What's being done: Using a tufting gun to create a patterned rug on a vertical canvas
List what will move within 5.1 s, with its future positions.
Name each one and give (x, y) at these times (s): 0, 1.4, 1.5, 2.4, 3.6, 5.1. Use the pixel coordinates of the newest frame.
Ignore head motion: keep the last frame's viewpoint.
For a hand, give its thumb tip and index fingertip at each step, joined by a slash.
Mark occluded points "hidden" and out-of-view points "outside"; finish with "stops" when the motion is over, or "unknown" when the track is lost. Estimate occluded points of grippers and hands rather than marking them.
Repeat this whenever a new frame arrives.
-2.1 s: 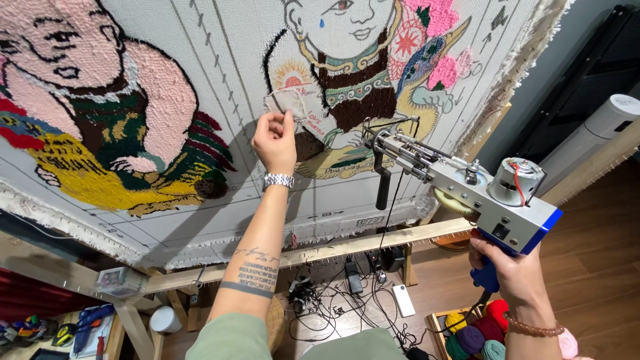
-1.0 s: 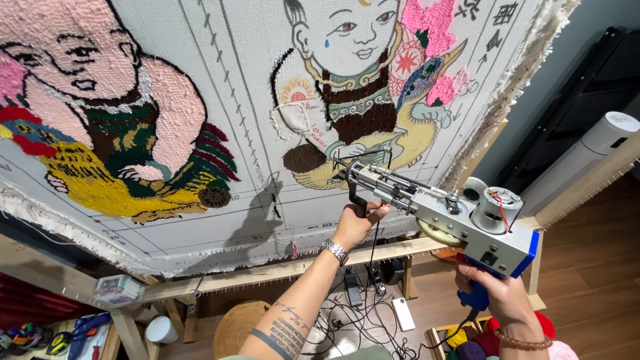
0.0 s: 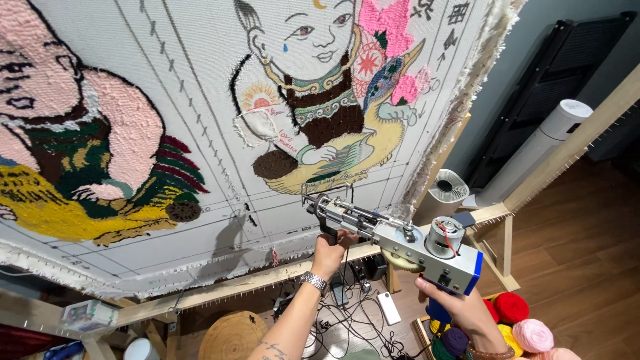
silver and blue tufting gun: (408, 247) (423, 254) (423, 253) (426, 252) (465, 170) (463, 170)
left hand: (355, 235)/(357, 235) (368, 238)/(363, 240) (369, 238)/(365, 237) (374, 239)/(365, 235) (403, 154)/(397, 152) (402, 155)/(396, 152)
right hand: (419, 284)/(422, 286) (437, 294)/(438, 291) (438, 293)/(441, 290) (436, 293)/(438, 292) (456, 210)/(461, 215) (452, 215)/(460, 219)

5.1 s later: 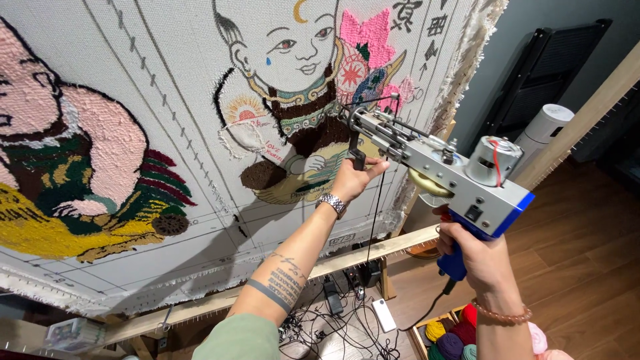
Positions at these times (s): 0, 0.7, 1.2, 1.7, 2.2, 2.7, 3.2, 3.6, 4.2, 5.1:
left hand: (389, 164)/(384, 160) (394, 173)/(387, 170) (394, 175)/(392, 172) (392, 179)/(389, 176) (390, 180)/(387, 176) (390, 182)/(388, 177) (385, 180)/(383, 175) (388, 180)/(386, 175) (391, 176)/(389, 171) (389, 162)/(386, 158)
right hand: (438, 224)/(445, 228) (448, 235)/(452, 231) (451, 237)/(456, 235) (447, 240)/(450, 234) (446, 241)/(445, 232) (447, 242)/(441, 232) (445, 241)/(452, 238) (448, 241)/(449, 235) (450, 238)/(460, 234) (444, 219)/(438, 209)

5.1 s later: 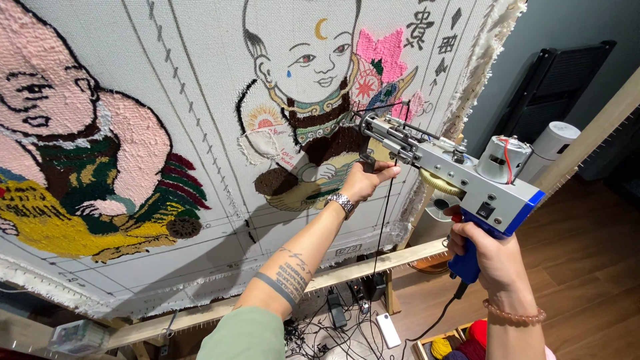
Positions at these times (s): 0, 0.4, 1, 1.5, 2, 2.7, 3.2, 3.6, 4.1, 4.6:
silver and blue tufting gun: (460, 178) (456, 173) (439, 163) (402, 162) (408, 163) (409, 165) (411, 165) (415, 157) (413, 150) (411, 141)
left hand: (398, 171)/(395, 168) (395, 168)/(392, 168) (392, 163)/(387, 158) (373, 154)/(376, 151) (376, 152)/(372, 151) (369, 157)/(374, 153) (350, 161)/(378, 146) (358, 159)/(376, 146) (376, 140)/(376, 138) (377, 133)/(378, 131)
right hand: (453, 225)/(447, 216) (449, 222)/(447, 216) (429, 209)/(434, 205) (388, 201)/(400, 199) (396, 195)/(393, 198) (395, 197)/(391, 195) (390, 191)/(388, 199) (392, 186)/(390, 190) (392, 182)/(388, 191) (397, 185)/(398, 175)

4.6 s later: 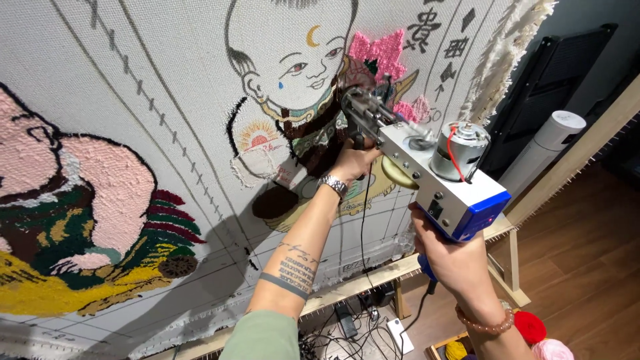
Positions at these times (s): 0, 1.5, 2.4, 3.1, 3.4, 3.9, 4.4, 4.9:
silver and blue tufting gun: (425, 166) (524, 197) (538, 219) (548, 233) (546, 231) (542, 232) (540, 232) (530, 228)
left hand: (383, 152)/(383, 149) (430, 178)/(428, 177) (433, 207)/(432, 188) (356, 127)/(346, 123) (348, 129)/(347, 126) (366, 160)/(365, 155) (359, 136)/(359, 136) (364, 174)/(370, 165)
right hand: (417, 226)/(416, 213) (517, 255)/(531, 264) (532, 281)/(538, 294) (539, 290)/(551, 295) (536, 290)/(550, 298) (535, 293)/(549, 295) (536, 296)/(549, 298) (541, 292)/(507, 277)

